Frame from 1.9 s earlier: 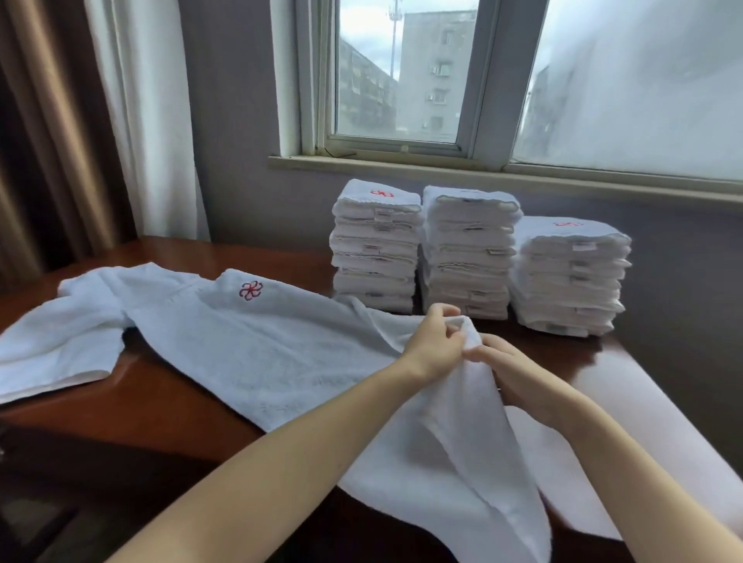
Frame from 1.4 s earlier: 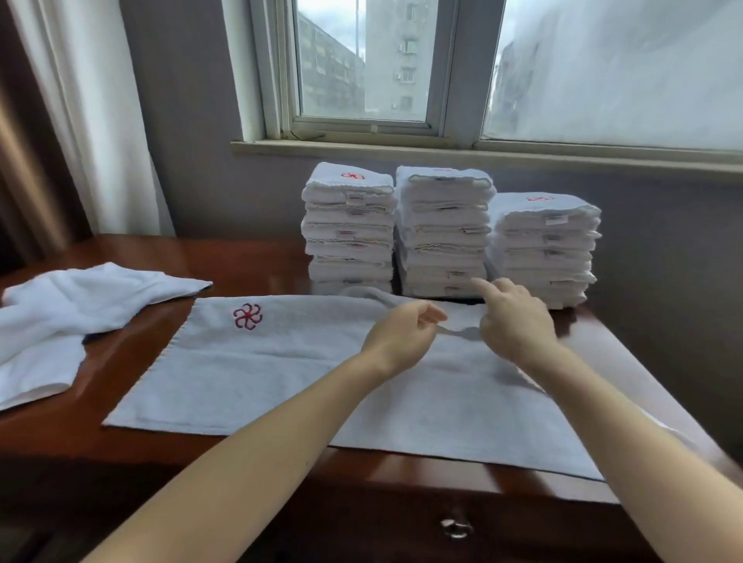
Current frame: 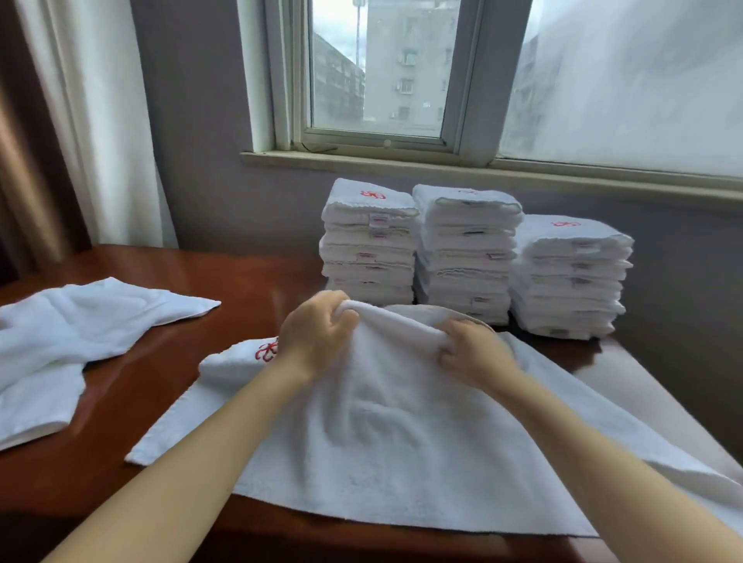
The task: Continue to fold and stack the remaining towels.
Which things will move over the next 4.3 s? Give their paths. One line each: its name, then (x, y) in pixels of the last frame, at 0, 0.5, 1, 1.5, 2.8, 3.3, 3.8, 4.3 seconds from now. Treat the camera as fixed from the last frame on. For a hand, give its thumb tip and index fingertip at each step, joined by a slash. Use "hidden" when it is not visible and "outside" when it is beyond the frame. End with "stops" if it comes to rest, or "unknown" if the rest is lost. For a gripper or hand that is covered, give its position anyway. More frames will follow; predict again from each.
white towel with red flower logo: (401, 418) (430, 401) (415, 274) (439, 415) (439, 430) (452, 406) (443, 398) (462, 425)
left hand: (348, 310)/(340, 321) (322, 286)/(332, 290) (289, 231)/(290, 238) (427, 395)/(423, 382) (498, 374)/(480, 354) (480, 323)/(472, 317) (489, 315)/(486, 312) (529, 409)/(502, 399)
right hand: (446, 354)/(445, 340) (508, 319)/(504, 323) (519, 258)/(518, 257) (529, 392)/(517, 387) (535, 372)/(498, 336) (591, 306)/(587, 302) (628, 326)/(602, 321) (649, 399)/(629, 408)

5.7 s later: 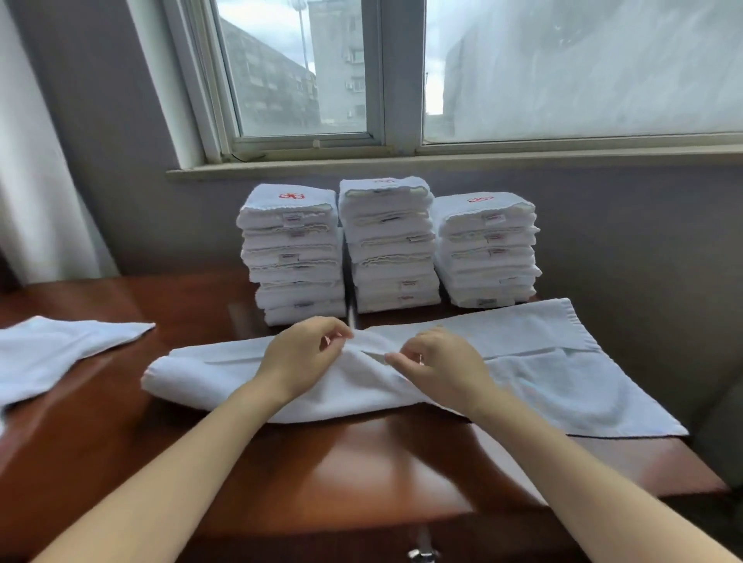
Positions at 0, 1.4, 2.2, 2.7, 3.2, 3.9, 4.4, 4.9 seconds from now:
white towel with red flower logo: (389, 377) (365, 403) (371, 401) (342, 369) (340, 388) (342, 420) (350, 412) (343, 420)
left hand: (341, 338)/(351, 338) (275, 426)/(281, 423) (176, 413)/(182, 392) (175, 382)/(183, 363) (165, 402)/(164, 396) (207, 384)/(225, 364) (170, 371)/(192, 332) (138, 364)/(143, 358)
right hand: (387, 352)/(404, 368) (366, 432)/(387, 449) (254, 384)/(239, 364) (239, 365)/(232, 343) (235, 363)/(231, 362) (277, 340)/(261, 347) (301, 355)/(290, 321) (297, 362)/(277, 365)

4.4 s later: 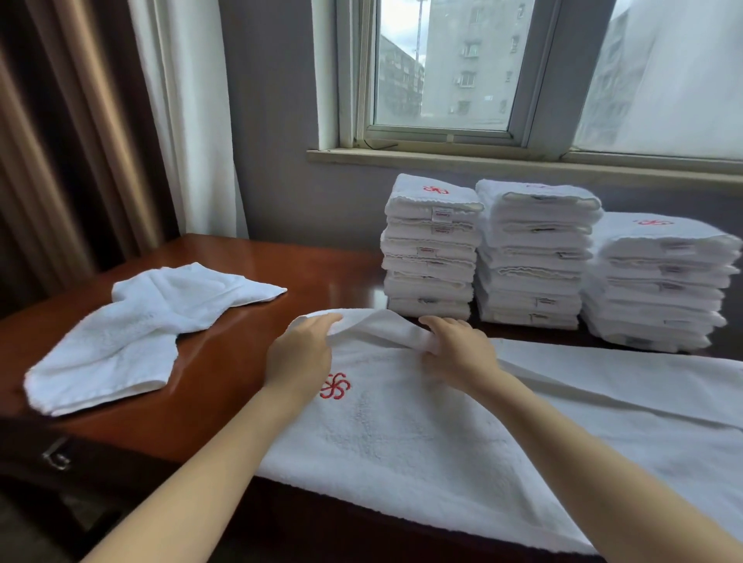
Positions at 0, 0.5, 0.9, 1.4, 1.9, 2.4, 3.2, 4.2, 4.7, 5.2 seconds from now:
white towel with red flower logo: (476, 424) (479, 433) (488, 444) (501, 420) (476, 395) (478, 407) (479, 418) (482, 432) (485, 393) (475, 391)
left hand: (315, 339)/(336, 307) (297, 327)/(302, 323) (317, 373)/(321, 351) (377, 374)/(371, 343) (335, 354)/(336, 328) (449, 386)/(470, 353) (491, 370)/(492, 370) (590, 448)/(573, 441) (517, 492)/(508, 484) (501, 363)/(495, 366)
right hand: (429, 353)/(420, 316) (436, 361)/(416, 359) (416, 387)/(411, 392) (425, 375)/(420, 349) (386, 354)/(373, 342) (530, 389)/(512, 361) (631, 403)/(598, 383) (625, 409)/(611, 388) (556, 450)/(548, 449) (680, 415)/(669, 413)

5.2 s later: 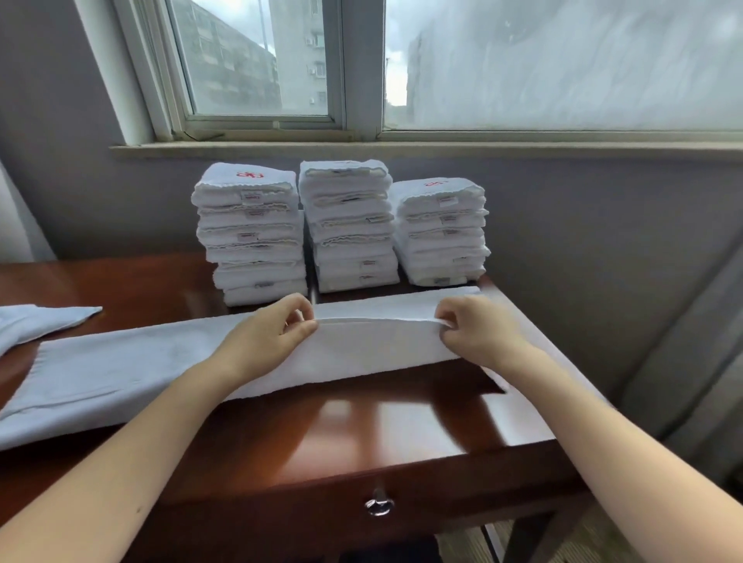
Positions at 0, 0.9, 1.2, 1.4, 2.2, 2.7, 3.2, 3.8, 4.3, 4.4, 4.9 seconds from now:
white towel with red flower logo: (296, 354) (315, 345) (337, 355) (364, 357) (342, 346) (319, 351) (321, 353) (340, 349) (286, 361) stops
left hand: (315, 322)/(309, 327) (321, 310)/(321, 309) (351, 311)/(351, 312) (376, 313)/(376, 315) (197, 363)/(150, 370) (147, 393)/(148, 375) (96, 379)/(108, 325) (215, 365)/(212, 337) (108, 382)/(104, 350) (103, 383)/(102, 351) (262, 353)/(274, 325)
right hand: (450, 326)/(443, 327) (370, 316)/(370, 298) (402, 321)/(399, 300) (429, 325)/(423, 304) (230, 345)/(221, 321) (181, 378)/(159, 360) (182, 353)/(161, 304) (245, 362)/(245, 334) (145, 378)/(158, 347) (143, 375)/(153, 346) (312, 343)/(312, 320)

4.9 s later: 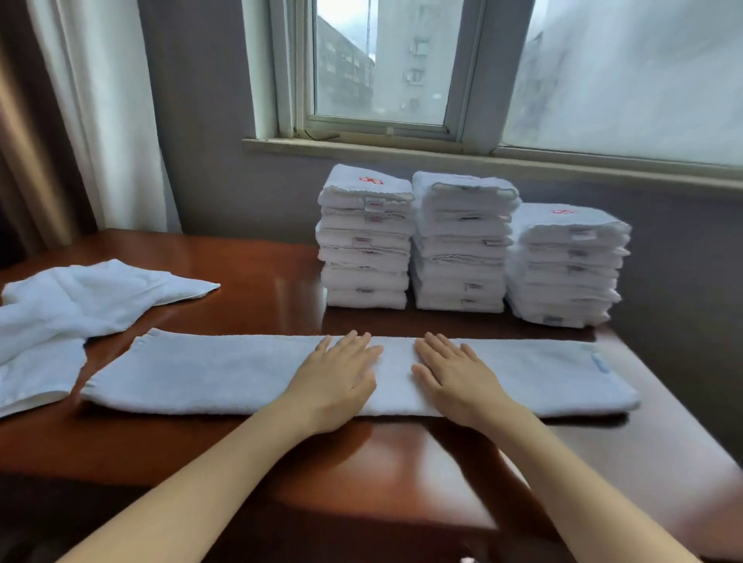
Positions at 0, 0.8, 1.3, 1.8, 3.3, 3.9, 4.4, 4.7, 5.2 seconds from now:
white towel with red flower logo: (389, 374) (385, 381) (374, 373) (339, 382) (358, 374) (358, 374) (349, 375) (351, 374) (443, 363)
left hand: (369, 363)/(381, 336) (514, 382)/(512, 349) (508, 331)/(511, 327) (372, 332)/(381, 329) (344, 342)/(345, 318) (177, 370)/(157, 362) (192, 331)/(189, 336) (294, 259)/(328, 276) (430, 330)/(437, 307)
right hand: (416, 362)/(415, 337) (550, 351)/(563, 338) (536, 303)/(564, 257) (438, 313)/(423, 283) (419, 348)/(412, 323) (228, 381)/(230, 352) (234, 352)/(233, 336) (305, 286)/(294, 289) (506, 343)/(489, 303)

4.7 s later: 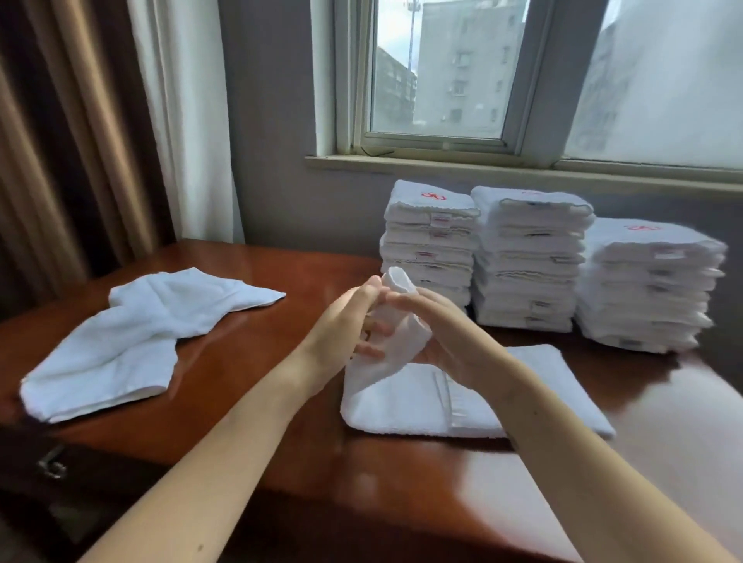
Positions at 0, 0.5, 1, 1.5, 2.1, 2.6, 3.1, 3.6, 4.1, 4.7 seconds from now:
white towel with red flower logo: (430, 389) (514, 384) (516, 389) (507, 397) (491, 400) (528, 432) (530, 453) (528, 476) (503, 485) (524, 449)
left hand: (377, 274)/(407, 291) (502, 348)/(507, 325) (508, 376)/(495, 343) (506, 372)/(486, 341) (498, 377)/(460, 350) (474, 420)/(478, 378) (487, 437)/(504, 424) (519, 386)/(564, 367) (467, 406)/(456, 391) (488, 452)/(485, 392)
right hand: (386, 300)/(371, 302) (585, 367)/(564, 324) (597, 365)/(594, 321) (546, 368)/(543, 341) (584, 396)/(611, 359) (589, 423)/(595, 392) (589, 450)/(581, 420) (556, 448)/(557, 366) (533, 459)/(533, 446) (560, 433)/(559, 395)

